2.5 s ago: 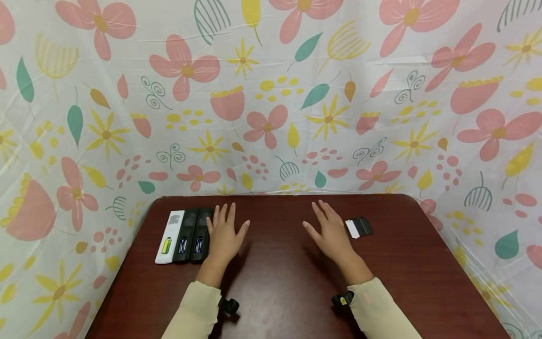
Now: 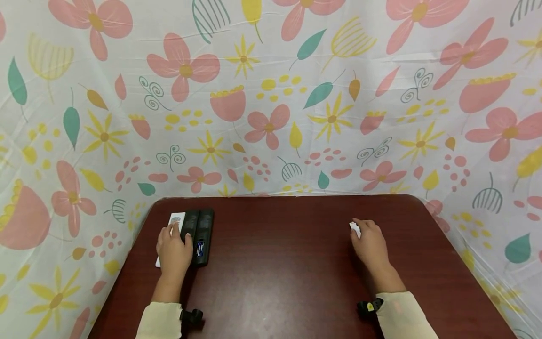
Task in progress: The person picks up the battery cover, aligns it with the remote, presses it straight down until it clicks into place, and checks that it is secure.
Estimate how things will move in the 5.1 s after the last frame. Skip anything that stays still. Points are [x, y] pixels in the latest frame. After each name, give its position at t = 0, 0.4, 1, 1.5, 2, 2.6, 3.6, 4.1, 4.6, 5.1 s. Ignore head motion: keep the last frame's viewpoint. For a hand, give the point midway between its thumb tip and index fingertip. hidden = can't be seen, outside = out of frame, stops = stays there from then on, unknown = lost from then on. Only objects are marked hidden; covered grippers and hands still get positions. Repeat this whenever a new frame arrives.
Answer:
left hand: [191, 229] [183, 233] [177, 240] [176, 245] [176, 247] [175, 245] [175, 243] [171, 241] [169, 241] [164, 239]

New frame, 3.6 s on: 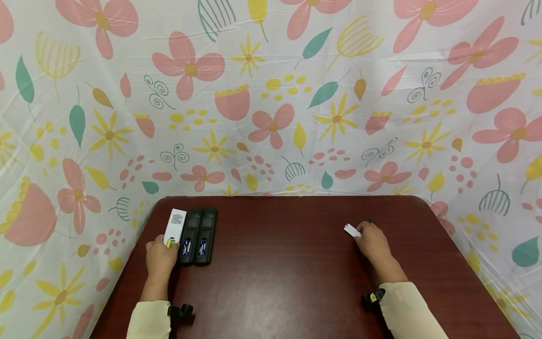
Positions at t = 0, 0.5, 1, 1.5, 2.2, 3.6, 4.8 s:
white remote control: [172, 236] [172, 236] [171, 236] [168, 232] [169, 228] [182, 225] [200, 224]
white battery cover: [352, 231] [351, 232] [350, 232] [349, 232] [348, 231] [339, 230] [333, 230]
left hand: [178, 242] [174, 240] [172, 239] [168, 238] [170, 235] [184, 231] [201, 229]
right hand: [366, 234] [364, 233] [361, 233] [361, 233] [360, 232] [351, 232] [344, 231]

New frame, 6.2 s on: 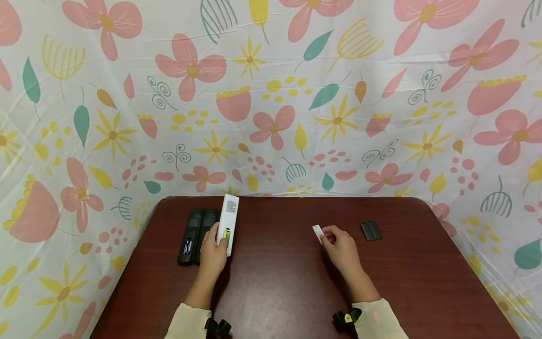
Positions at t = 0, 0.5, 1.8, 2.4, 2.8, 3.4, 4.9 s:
white remote control: [227, 225] [235, 227] [256, 225] [263, 225] [266, 225] [268, 226] [273, 226]
white battery cover: [319, 234] [313, 234] [297, 236] [290, 235] [284, 234] [281, 236] [275, 240]
left hand: [229, 230] [237, 232] [258, 230] [264, 231] [268, 233] [273, 234] [278, 238]
right hand: [331, 234] [325, 235] [308, 236] [300, 230] [294, 229] [292, 231] [287, 235]

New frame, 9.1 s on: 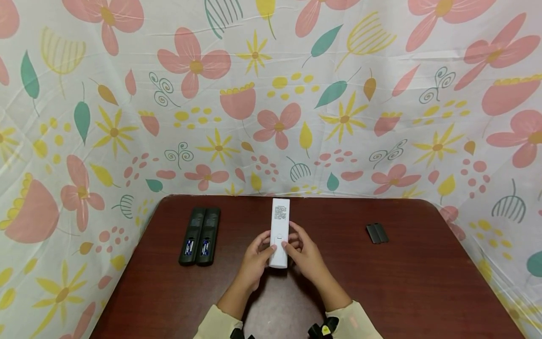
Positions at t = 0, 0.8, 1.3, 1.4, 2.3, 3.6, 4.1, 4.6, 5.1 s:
left hand: [284, 238] [284, 238] [283, 239] [283, 239] [278, 242] [278, 247] stops
right hand: [294, 232] [294, 232] [294, 233] [294, 234] [289, 243] [289, 247] stops

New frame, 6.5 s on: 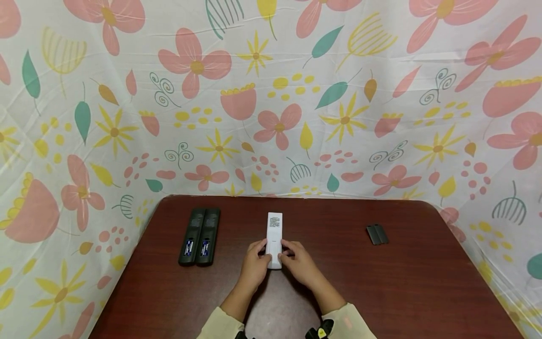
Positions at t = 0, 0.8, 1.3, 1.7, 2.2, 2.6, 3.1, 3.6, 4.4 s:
left hand: [277, 247] [274, 241] [269, 236] [265, 235] [259, 233] [252, 232] [242, 232] [233, 232] [217, 229]
right hand: [289, 247] [291, 242] [295, 239] [300, 237] [307, 236] [314, 234] [321, 233] [328, 234] [343, 231]

